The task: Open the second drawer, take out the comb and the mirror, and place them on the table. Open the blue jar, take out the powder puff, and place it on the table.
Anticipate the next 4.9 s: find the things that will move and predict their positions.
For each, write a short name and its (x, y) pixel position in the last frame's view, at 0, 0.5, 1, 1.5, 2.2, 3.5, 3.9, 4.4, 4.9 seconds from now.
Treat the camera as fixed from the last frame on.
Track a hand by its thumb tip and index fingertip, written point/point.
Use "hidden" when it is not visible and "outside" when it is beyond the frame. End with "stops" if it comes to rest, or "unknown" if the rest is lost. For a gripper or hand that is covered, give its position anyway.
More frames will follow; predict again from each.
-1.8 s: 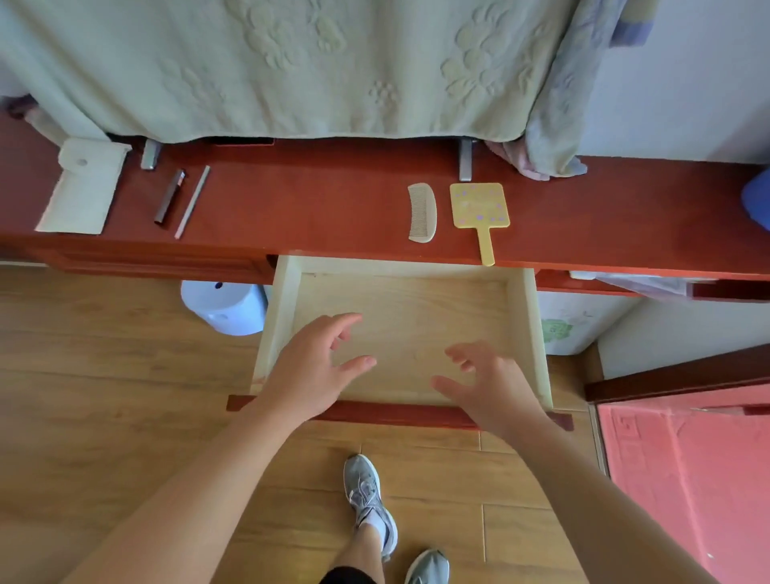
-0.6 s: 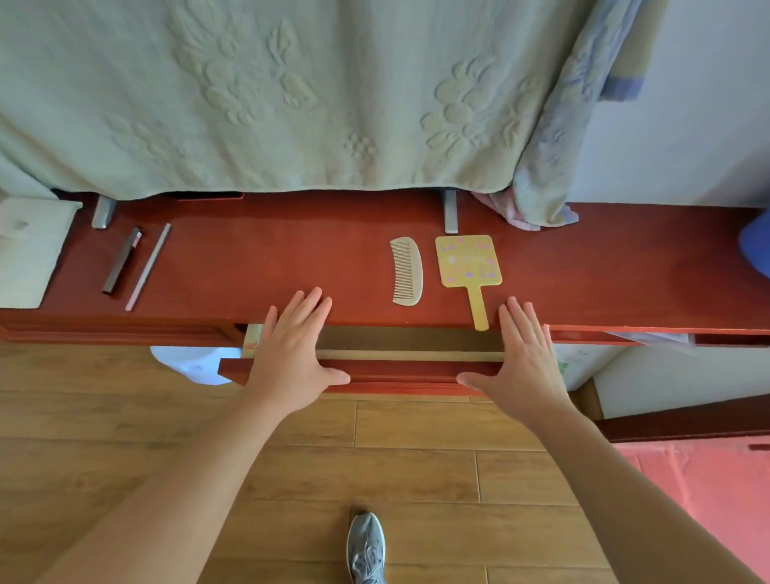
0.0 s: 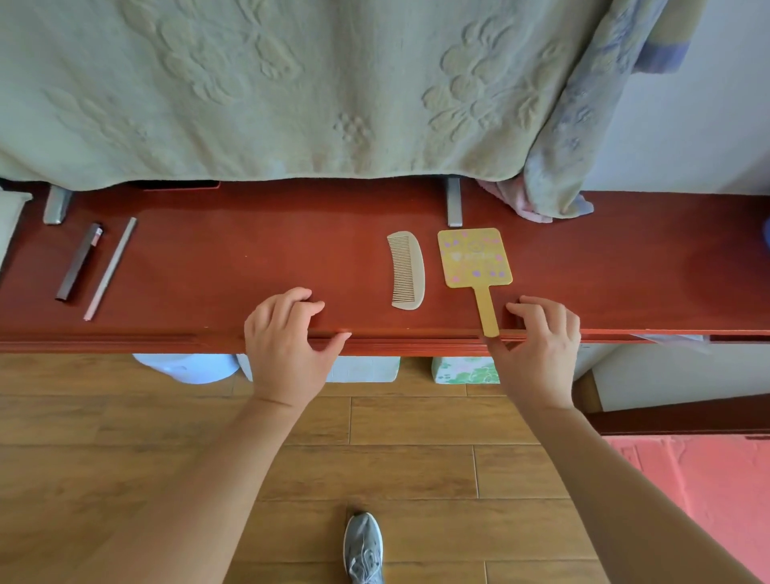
blue jar lid with yellow knob: hidden hidden outside outside outside outside outside outside (765, 209)
left hand: (343, 328)/(316, 307) (340, 329)/(316, 310) (349, 341)/(329, 300) outside unknown
right hand: (492, 336)/(511, 309) (492, 337)/(511, 311) (495, 349)/(515, 305) outside unknown

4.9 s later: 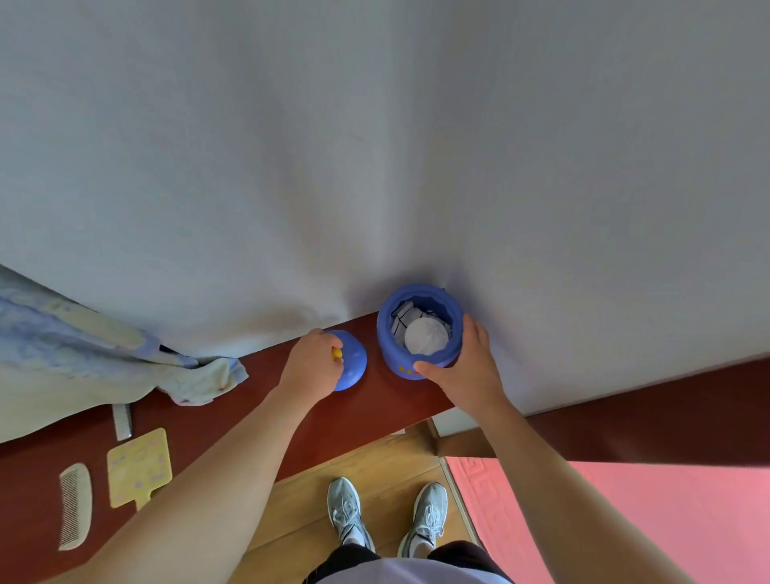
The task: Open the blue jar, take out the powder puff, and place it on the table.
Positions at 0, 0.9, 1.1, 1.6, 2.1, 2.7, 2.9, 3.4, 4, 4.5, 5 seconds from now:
round white powder puff: (426, 336) (426, 336) (426, 336) (434, 335) (432, 341) (417, 302) (389, 297) (286, 371) (286, 383) stops
left hand: (327, 357)/(330, 365) (383, 315)/(389, 291) (412, 325)/(431, 314) (420, 337)/(428, 334) (423, 329)/(429, 328) (401, 299)/(412, 282) (370, 298)/(380, 278) (278, 376)/(281, 357) (276, 387)/(269, 376) (306, 376)/(298, 356) (341, 362)/(344, 358)

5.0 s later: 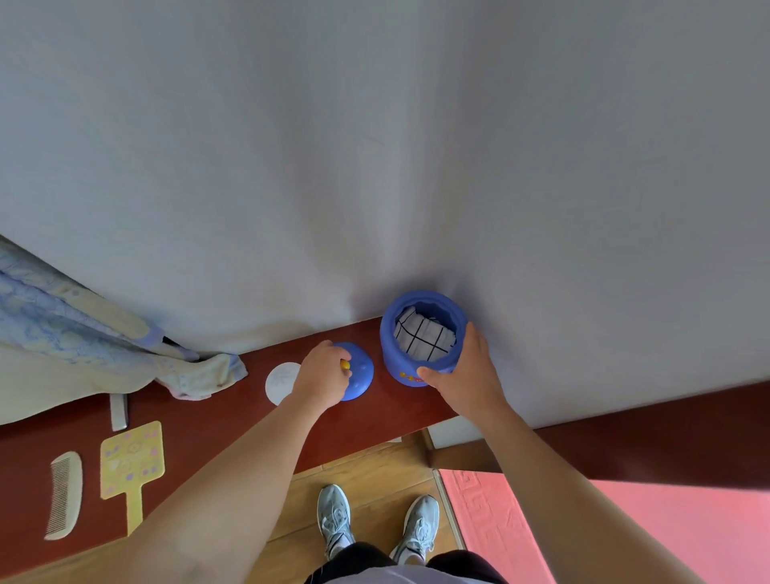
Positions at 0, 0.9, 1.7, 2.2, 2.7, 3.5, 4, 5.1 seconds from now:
blue jar lid with yellow knob: (346, 370) (435, 324) (434, 328) (439, 322) (442, 319) (448, 314) stops
left hand: (341, 365)/(345, 361) (427, 317)/(427, 322) (424, 322)/(424, 331) (433, 314)/(431, 320) (439, 312)/(443, 308) (444, 311)/(446, 308) (452, 313)/(444, 279) (356, 294)/(354, 269)
right hand: (417, 369)/(460, 321) (417, 369)/(458, 316) (418, 369)/(459, 319) (423, 365)/(461, 316) (427, 360)/(467, 316) (433, 353)/(475, 316) (433, 350)/(468, 312) (453, 307)/(466, 294)

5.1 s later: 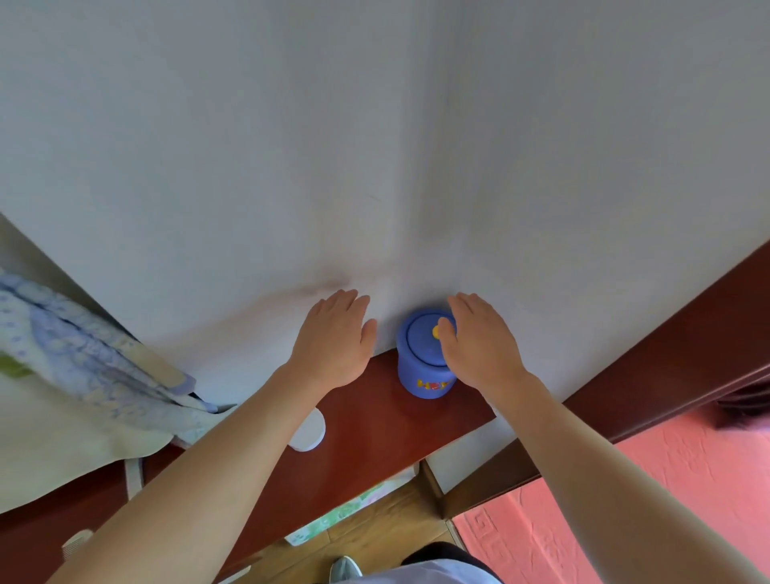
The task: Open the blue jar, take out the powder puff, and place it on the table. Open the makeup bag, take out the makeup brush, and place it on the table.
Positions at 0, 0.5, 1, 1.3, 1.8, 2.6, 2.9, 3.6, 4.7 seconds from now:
left hand: (370, 318)/(361, 302) (359, 319)/(351, 295) (287, 399)/(264, 364) outside/(56, 554) unknown
right hand: (448, 322)/(456, 312) (454, 316)/(453, 291) (410, 348)/(398, 320) (273, 456)/(275, 427) outside unknown

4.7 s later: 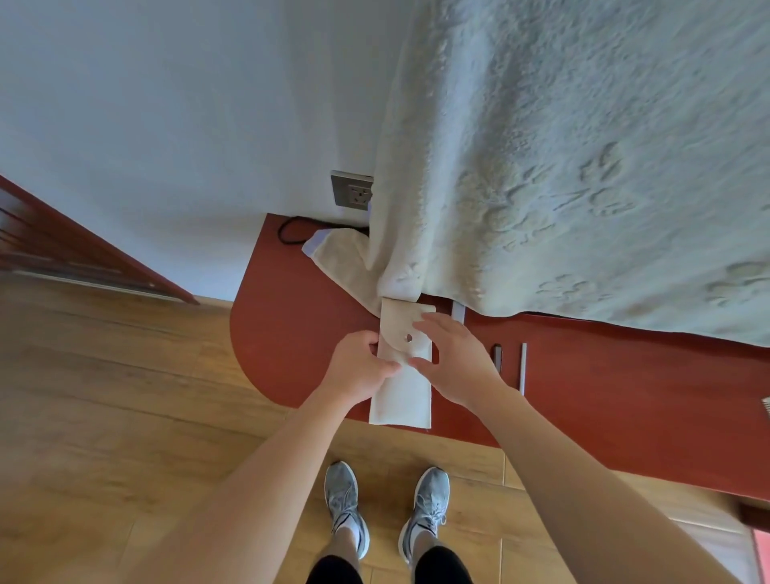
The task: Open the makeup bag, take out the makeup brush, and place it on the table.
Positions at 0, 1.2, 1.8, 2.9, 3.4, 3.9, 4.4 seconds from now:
cream makeup bag with snap flap: (404, 364) (413, 375) (406, 362) (402, 337) (415, 336) (421, 344) (422, 355)
makeup brushes in clear sleeve: hidden hidden (446, 277) (437, 262) (457, 261) (456, 267) (461, 268)
left hand: (398, 368)/(394, 359) (401, 388)/(405, 339) (390, 386)/(395, 325) (382, 371)/(391, 304) (395, 371)/(408, 301) (401, 377)/(414, 306) (402, 383)/(417, 320)
right hand: (409, 355)/(414, 317) (444, 315)/(435, 318) (503, 173)/(494, 161) (441, 251)/(444, 211) (465, 252)/(461, 227) (441, 249)/(446, 245) (477, 223)/(484, 240)

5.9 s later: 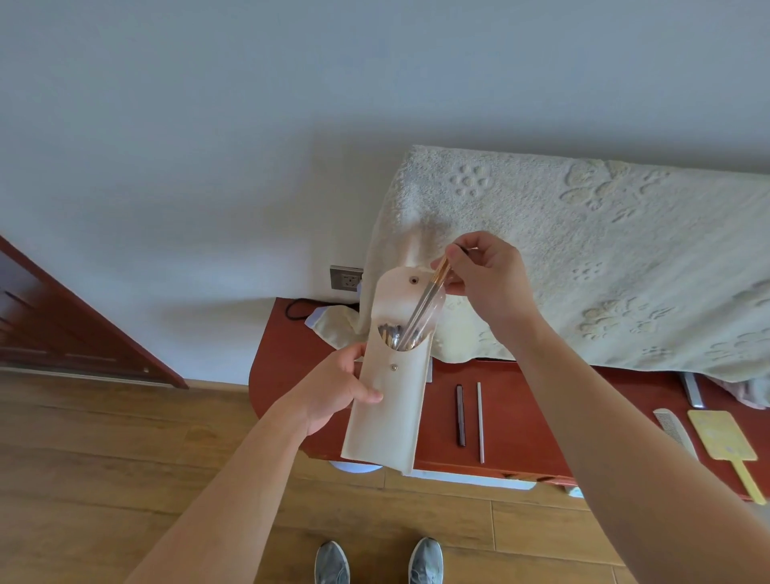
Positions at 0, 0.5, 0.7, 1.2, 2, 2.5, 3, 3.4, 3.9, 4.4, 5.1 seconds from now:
cream makeup bag with snap flap: (390, 388) (376, 392) (375, 378) (374, 369) (374, 375) (391, 370) (391, 368) (392, 362) (391, 353) (392, 351) (397, 367)
makeup brushes in clear sleeve: (426, 303) (424, 307) (418, 321) (405, 355) (409, 365) (425, 357) (424, 351) (423, 344) (421, 347) (423, 352) (446, 367)
left hand: (379, 402)/(387, 358) (369, 405)/(375, 357) (367, 389)/(369, 347) (371, 374)/(383, 334) (383, 344)/(385, 332) (394, 351)/(407, 333) (402, 345)/(412, 329) (392, 349)/(408, 325) (393, 317)/(407, 313) (400, 312)/(403, 316) (408, 333)/(406, 329)
right hand: (453, 250)/(449, 257) (450, 243)/(444, 252) (434, 260)/(429, 270) (409, 292)/(407, 301) (413, 299)/(413, 308) (434, 290)/(431, 299) (438, 284)/(435, 294) (441, 278)/(438, 288) (437, 282)/(434, 290) (430, 287)/(428, 294) (451, 305)/(448, 314)

